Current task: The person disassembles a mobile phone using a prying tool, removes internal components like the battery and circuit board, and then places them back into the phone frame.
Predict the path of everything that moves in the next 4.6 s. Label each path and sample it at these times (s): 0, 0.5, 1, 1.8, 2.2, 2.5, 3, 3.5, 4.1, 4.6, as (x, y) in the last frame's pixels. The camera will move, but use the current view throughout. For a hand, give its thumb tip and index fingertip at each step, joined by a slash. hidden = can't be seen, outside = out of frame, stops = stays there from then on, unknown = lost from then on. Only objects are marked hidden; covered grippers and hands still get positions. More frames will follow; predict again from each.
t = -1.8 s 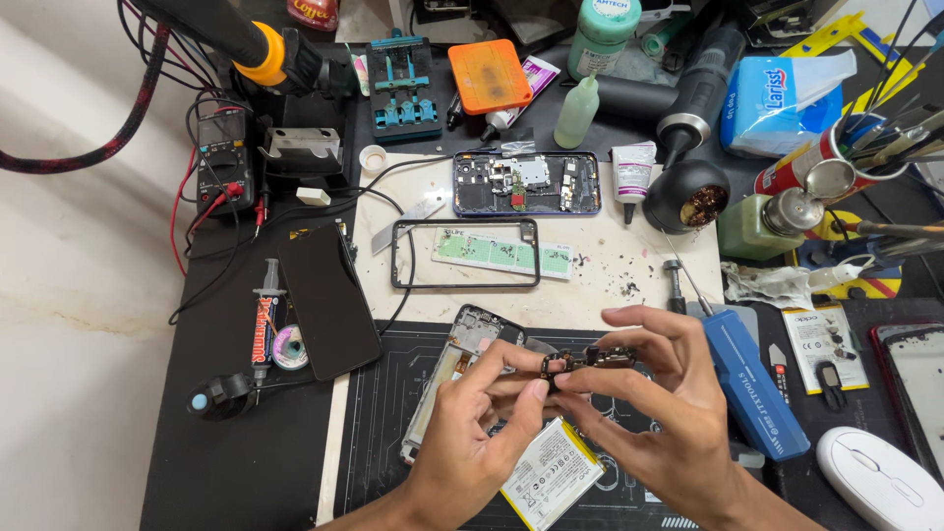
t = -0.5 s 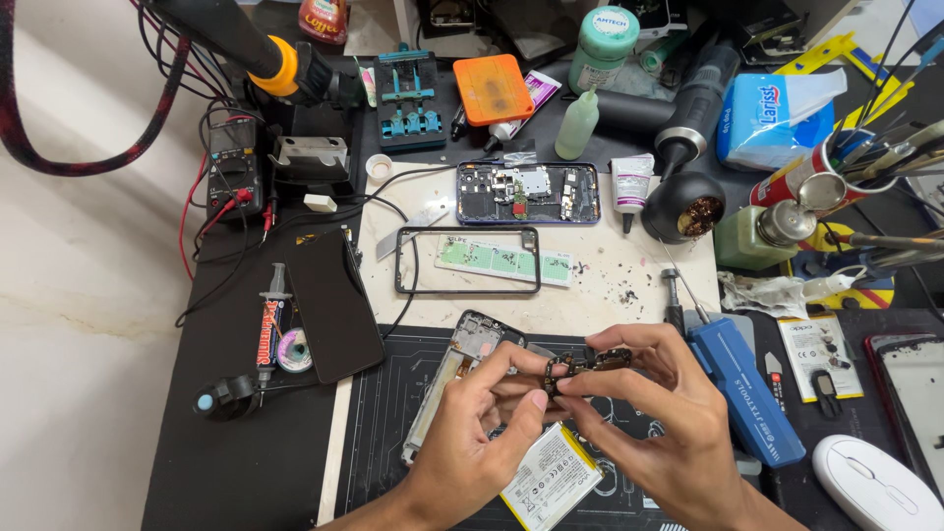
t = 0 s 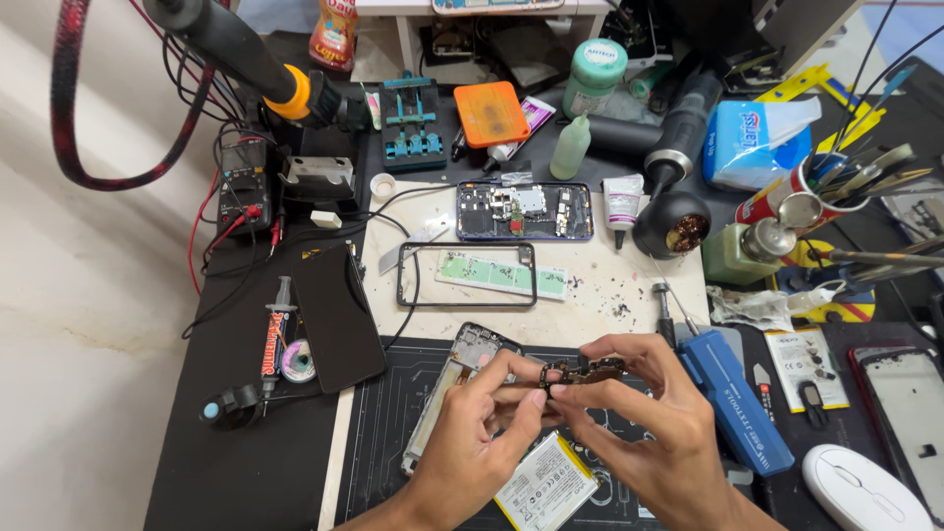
small black phone motherboard: (581, 375) (579, 374) (570, 381) (586, 375) (586, 376) (578, 379) (564, 390) (568, 392) (571, 401) (570, 401)
left hand: (542, 400)/(554, 387) (542, 397)/(549, 390) (545, 398)/(557, 393) (532, 398)/(555, 382) (536, 402)/(557, 385) (540, 402)/(555, 386) (544, 411)/(557, 389) (547, 418)/(560, 390) (549, 424)/(565, 403) (548, 423)/(564, 405)
right hand: (566, 417)/(565, 387) (567, 417)/(569, 390) (575, 410)/(576, 388) (572, 419)/(569, 384) (571, 420)/(568, 386) (568, 423)/(566, 389) (580, 424)/(575, 402) (585, 430)/(580, 408) (586, 438)/(583, 416) (589, 443)/(583, 418)

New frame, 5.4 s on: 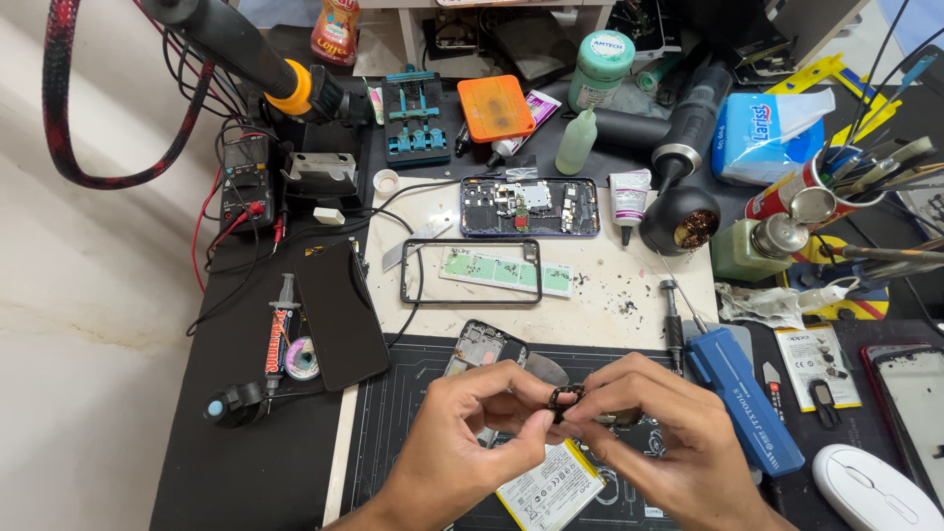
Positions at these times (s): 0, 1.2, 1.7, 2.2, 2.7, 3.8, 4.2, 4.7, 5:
small black phone motherboard: (566, 401) (558, 385) (576, 453) (592, 508) (588, 433) (600, 414) (574, 412) (511, 366) (509, 350)
left hand: (547, 423)/(558, 406) (530, 379)/(541, 369) (557, 499)/(564, 440) (470, 468)/(557, 480) (574, 473)/(580, 430) (560, 454)/(569, 435) (546, 435)/(549, 426) (481, 330)/(498, 336) (492, 334)/(499, 317)
right hand: (581, 438)/(577, 414) (583, 415)/(592, 389) (607, 482)/(614, 455) (677, 506)/(646, 504) (594, 460)/(605, 441) (591, 456)/(593, 435) (579, 453)/(578, 431) (614, 390)/(595, 375) (595, 445)/(576, 432)

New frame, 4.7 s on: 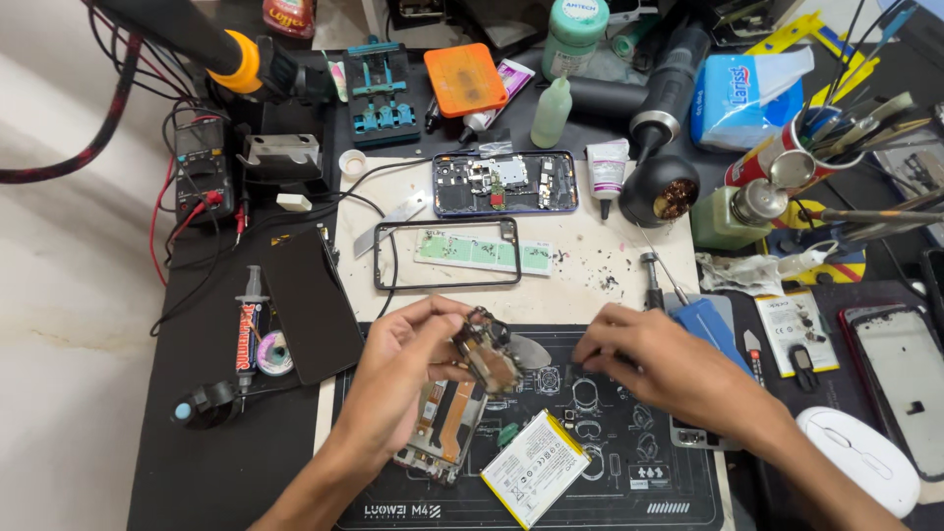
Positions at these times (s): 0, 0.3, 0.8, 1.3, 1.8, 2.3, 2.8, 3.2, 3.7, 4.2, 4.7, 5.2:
small black phone motherboard: (488, 351) (485, 335) (476, 340) (502, 377) (500, 389) (504, 391) (507, 387) (510, 392) (510, 393) (512, 348) (556, 335) (570, 314)
phone frame with orange flex cables: (447, 410) (447, 410) (447, 410) (447, 410) (447, 410) (447, 410) (447, 410) (447, 410) (447, 410) (447, 410) (447, 410) (438, 393)
tiny black camera module: (569, 417) (566, 417) (569, 407) (570, 387) (528, 391) (528, 392) hidden hidden hidden hidden hidden hidden
left hand: (455, 316)/(474, 321) (466, 320)/(474, 302) (491, 351)/(486, 339) (509, 383)/(516, 375) (512, 406)/(523, 396) (516, 412)/(525, 396) (525, 402)/(512, 399) (525, 411)/(504, 408) (526, 411)/(505, 403) (507, 351)/(525, 353) (450, 322)/(446, 274) (414, 373)/(430, 302)
right hand: (593, 369)/(575, 354) (577, 424)/(557, 413) (586, 425)/(576, 401) (585, 410)/(569, 372) (558, 424)/(537, 390) (554, 424)/(536, 393) (546, 420)/(543, 370) (554, 410)/(542, 381) (553, 413)/(541, 386) (560, 358)/(538, 344) (581, 347)/(581, 338) (603, 318)/(603, 303)

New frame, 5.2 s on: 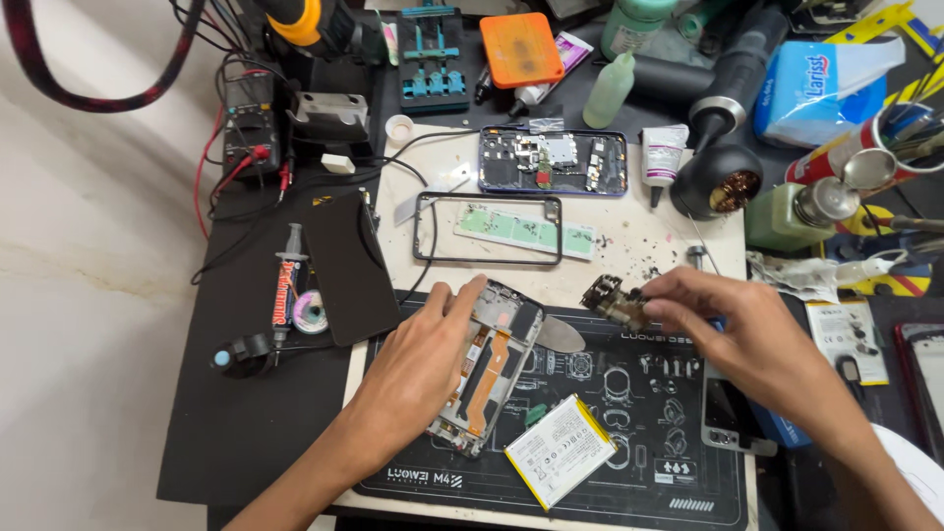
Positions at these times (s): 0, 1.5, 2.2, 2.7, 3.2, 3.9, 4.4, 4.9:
small black phone motherboard: (617, 302) (623, 339) (627, 298) (587, 336) (586, 332) (583, 331) stops
phone frame with orange flex cables: (485, 366) (550, 345) (520, 365) (561, 395) stops
left hand: (452, 345)/(474, 276) (513, 343)/(520, 288) (500, 329)/(502, 290) (542, 375)/(556, 331) (546, 369)/(555, 331) (541, 367)/(556, 330) (544, 366)/(565, 329) (544, 346)/(551, 348)
right hand: (652, 309)/(653, 295) (640, 334)/(636, 318) (662, 312)/(661, 285) (643, 343)/(634, 329) (647, 345)/(637, 330) (644, 343)/(633, 329) (633, 341)/(626, 322) (627, 341)/(620, 324)

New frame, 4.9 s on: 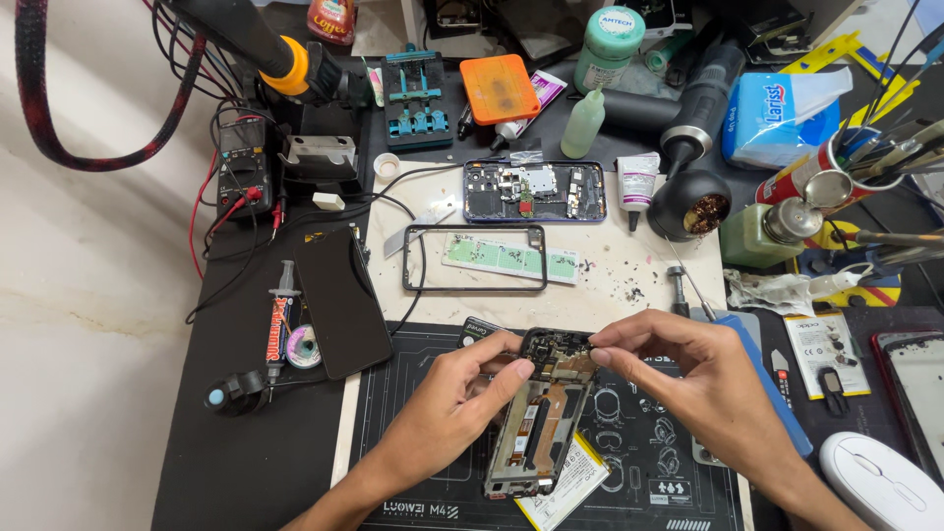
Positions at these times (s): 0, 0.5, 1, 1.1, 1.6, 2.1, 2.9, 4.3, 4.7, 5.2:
small black phone motherboard: (561, 357) (558, 358) (556, 357) (556, 357) (547, 355) (557, 369) (562, 393) (548, 423) (535, 412) (527, 362)
phone frame with orange flex cables: (541, 413) (543, 417) (538, 419) (538, 418) (531, 415) (537, 434) (538, 450) (527, 456) (509, 456) (521, 430)
left hand: (527, 371)/(535, 373) (525, 369)/(533, 368) (517, 365)/(541, 364) (519, 365)/(540, 367) (516, 365)/(532, 362) (519, 375)/(528, 378) (536, 403)/(550, 393) (554, 449)/(543, 423) (549, 440)/(549, 417) (525, 372)/(522, 341)
right hand: (607, 363)/(600, 346) (596, 372)/(596, 338) (585, 398)/(582, 340) (583, 399)/(577, 339) (581, 408)/(563, 354) (587, 396)/(585, 342) (582, 400)/(566, 387) (584, 411)/(591, 428) (574, 412)/(579, 401) (575, 377)/(550, 364)

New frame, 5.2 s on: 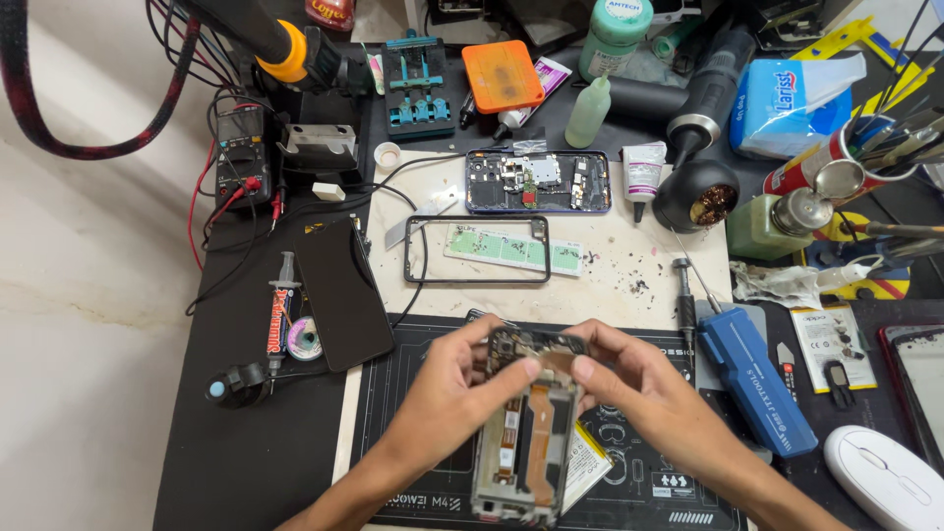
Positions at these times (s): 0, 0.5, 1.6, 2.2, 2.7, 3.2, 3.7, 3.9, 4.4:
small black phone motherboard: (534, 355) (560, 354) (558, 356) (546, 329) (470, 270) (444, 250) (444, 261) (440, 287) (404, 308)
phone frame with orange flex cables: (527, 425) (553, 416) (552, 416) (541, 398) (479, 334) (461, 315) (459, 325) (468, 346) (461, 345)
left hand: (532, 366)/(528, 335) (542, 401)/(551, 348) (543, 383)/(548, 359) (537, 361)/(547, 326) (461, 303)/(471, 279) (442, 299)/(449, 264) (445, 309)/(449, 270) (449, 321)/(451, 284) (428, 333)/(442, 287)
right hand: (583, 371)/(557, 358) (601, 372)/(596, 370) (597, 372)/(593, 369) (590, 336)/(578, 344) (672, 296)/(676, 264) (592, 496)/(556, 422) (579, 459)/(551, 389) (577, 238)/(569, 219) (519, 204)/(528, 164)

